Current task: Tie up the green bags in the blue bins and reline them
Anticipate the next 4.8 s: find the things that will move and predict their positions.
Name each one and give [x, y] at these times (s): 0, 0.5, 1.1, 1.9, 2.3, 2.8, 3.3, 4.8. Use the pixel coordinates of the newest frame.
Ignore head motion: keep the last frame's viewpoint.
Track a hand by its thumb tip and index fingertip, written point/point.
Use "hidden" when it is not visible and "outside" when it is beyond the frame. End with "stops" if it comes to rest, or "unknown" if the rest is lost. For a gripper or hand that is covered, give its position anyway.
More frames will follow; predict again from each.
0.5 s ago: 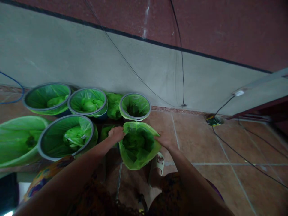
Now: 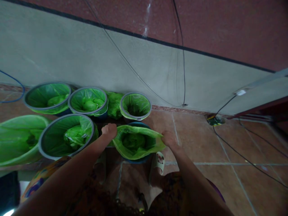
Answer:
green drawstring trash bag: [137, 142] [137, 146] [137, 143] [137, 140] [138, 141] [139, 139] [137, 138] [136, 148]
right hand: [163, 138]/[161, 138] [150, 132]/[148, 131] [150, 129]/[151, 122] [147, 159]/[142, 157] [147, 163]/[145, 164] [164, 137]/[162, 138] unknown

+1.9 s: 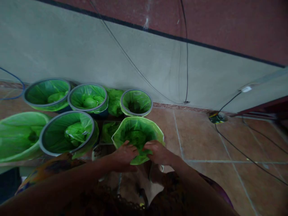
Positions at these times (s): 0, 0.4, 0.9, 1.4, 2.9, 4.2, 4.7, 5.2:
green drawstring trash bag: [138, 137] [138, 138] [140, 137] [138, 135] [137, 146] [133, 149] [136, 147] [135, 147]
left hand: [136, 171]/[138, 157] [128, 159]/[130, 161] [126, 133]/[124, 135] [114, 130]/[114, 128] [142, 130]/[144, 129] [151, 121]/[151, 119] [148, 131]/[151, 133] [144, 132]/[143, 136]
right hand: [148, 156]/[143, 154] [148, 160]/[146, 161] [165, 135]/[163, 135] unknown

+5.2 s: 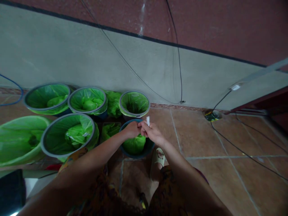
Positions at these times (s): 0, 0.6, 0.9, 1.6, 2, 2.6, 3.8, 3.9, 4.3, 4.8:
left hand: [143, 130]/[142, 134] [145, 130]/[142, 135] [143, 127]/[141, 132] [142, 125]/[147, 123] unknown
right hand: [142, 121]/[139, 127] [142, 128]/[141, 128] [143, 132]/[145, 138] [143, 125]/[141, 126] [149, 122]/[146, 125] [148, 125]/[150, 131] [144, 133]/[144, 135] [145, 133]/[145, 135] [148, 130]/[144, 131] [144, 128]/[143, 128]

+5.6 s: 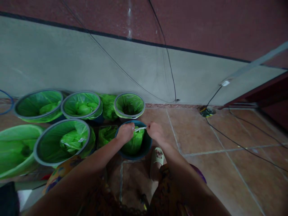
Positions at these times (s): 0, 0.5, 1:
left hand: [133, 129]/[134, 131] [134, 146]/[134, 136] unknown
right hand: [148, 128]/[147, 129] [137, 137]/[135, 138] [136, 138]/[131, 123]

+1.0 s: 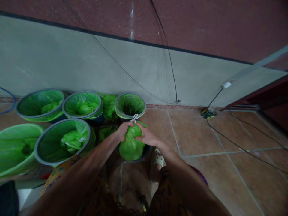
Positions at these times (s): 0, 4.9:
green drawstring trash bag: [132, 143] [97, 113]
right hand: [136, 138]/[132, 124] [103, 101]/[101, 104]

